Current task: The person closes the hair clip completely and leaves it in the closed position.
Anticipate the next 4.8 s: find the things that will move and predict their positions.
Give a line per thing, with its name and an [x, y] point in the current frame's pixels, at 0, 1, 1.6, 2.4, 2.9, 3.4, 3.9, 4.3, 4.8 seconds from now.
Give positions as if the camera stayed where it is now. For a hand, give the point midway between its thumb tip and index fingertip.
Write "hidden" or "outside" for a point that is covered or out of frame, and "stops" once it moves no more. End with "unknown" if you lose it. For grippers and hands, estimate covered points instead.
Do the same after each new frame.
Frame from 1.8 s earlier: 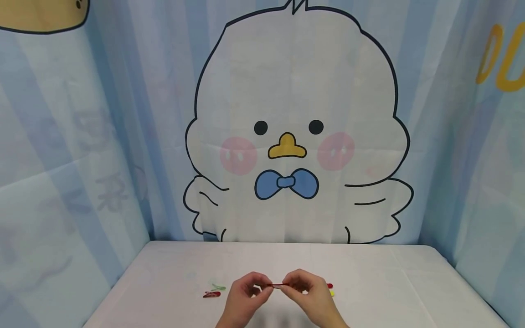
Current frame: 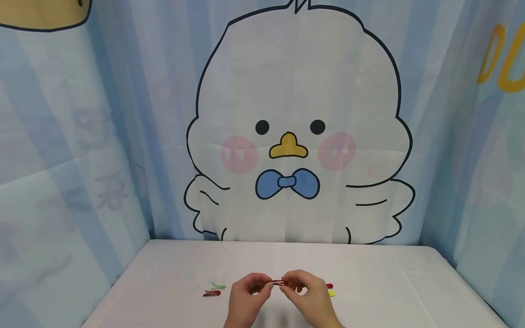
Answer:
red snap hair clip: [277, 282] [278, 282] [287, 277] [304, 278] [313, 278] [322, 281] [326, 287] [327, 293] [325, 301]
left hand: [273, 278] [273, 277] [256, 273] [233, 272] [214, 271] [206, 275] [205, 280] [207, 286] [208, 290]
right hand: [283, 281] [284, 280] [292, 278] [307, 278] [316, 278] [325, 281] [330, 286] [331, 291] [329, 299]

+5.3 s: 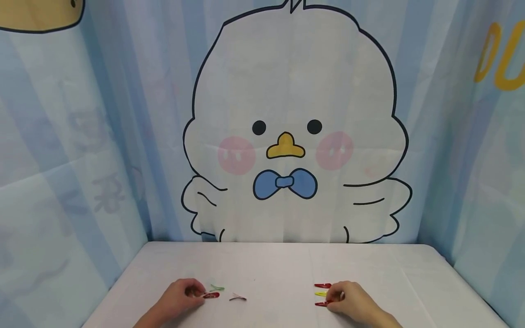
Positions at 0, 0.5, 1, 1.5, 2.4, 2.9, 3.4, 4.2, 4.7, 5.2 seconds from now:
red snap hair clip: [211, 295] [211, 296] [211, 297] [212, 292] [216, 280] [230, 277] [238, 280] [253, 280] [265, 281] [270, 282]
left hand: [207, 293] [207, 294] [207, 295] [207, 292] [212, 278] [224, 275] [233, 277] [249, 276] [259, 275] [265, 276]
right hand: [328, 302] [326, 301] [327, 290] [326, 279] [316, 267] [309, 267] [300, 267] [287, 270] [279, 275] [278, 279]

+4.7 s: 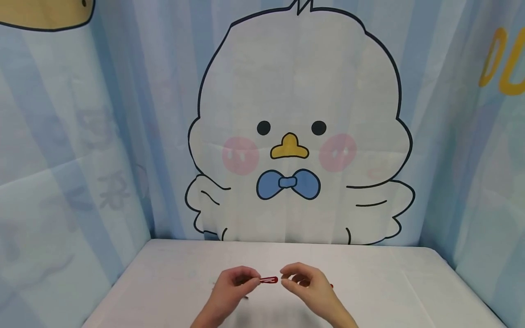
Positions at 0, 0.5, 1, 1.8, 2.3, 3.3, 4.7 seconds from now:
red snap hair clip: [268, 280] [273, 281] [274, 284] [276, 282] [275, 282] [276, 282] [284, 277]

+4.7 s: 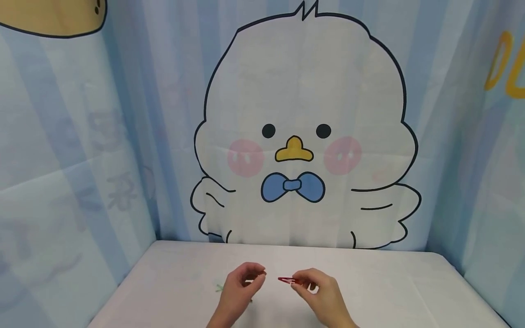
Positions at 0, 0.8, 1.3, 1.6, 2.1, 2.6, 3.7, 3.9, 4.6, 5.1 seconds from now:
red snap hair clip: [288, 280] [300, 284] [306, 286] [310, 290] [316, 295] [324, 301] [332, 319] [332, 318] [337, 318] [337, 318]
light green snap hair clip: [221, 288] [221, 288] [221, 288] [221, 288] [221, 288] [221, 288] [224, 288] [225, 286] [224, 275] [231, 270]
left hand: [267, 269] [239, 257] [225, 264] [220, 269] [220, 276] [220, 279] [221, 283] [221, 283] [220, 275] [226, 268]
right hand: [293, 280] [305, 282] [311, 285] [316, 289] [322, 293] [329, 299] [335, 316] [335, 316] [337, 312] [335, 297]

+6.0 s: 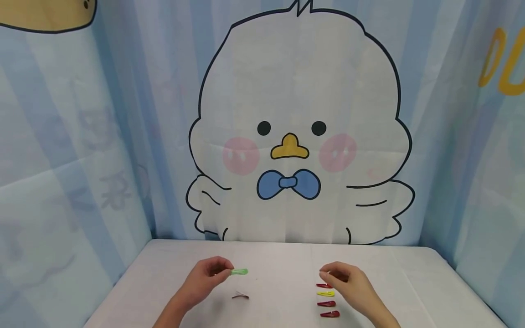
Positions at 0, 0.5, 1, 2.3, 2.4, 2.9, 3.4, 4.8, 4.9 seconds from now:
light green snap hair clip: [239, 272] [252, 283] [260, 286] [276, 294] stops
left hand: [235, 268] [248, 280] [255, 281] [274, 288] stops
right hand: [321, 271] [306, 271] [299, 274] [282, 286] stops

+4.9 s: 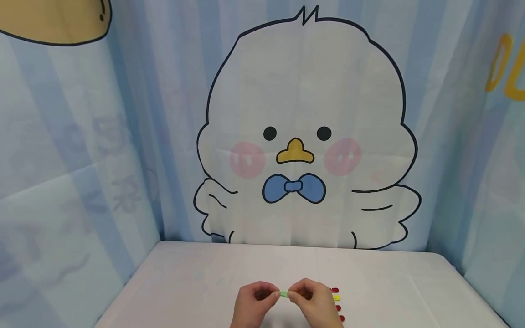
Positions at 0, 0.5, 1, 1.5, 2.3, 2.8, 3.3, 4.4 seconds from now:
light green snap hair clip: [284, 294] [285, 291] [286, 290] [296, 291] [320, 299] [330, 306] [335, 319] hidden
left hand: [280, 288] [279, 287] [280, 286] [263, 285] [241, 289] [241, 292] [241, 294] [240, 296]
right hand: [290, 290] [289, 287] [288, 288] [299, 289] [323, 298] [333, 305] [336, 314] unknown

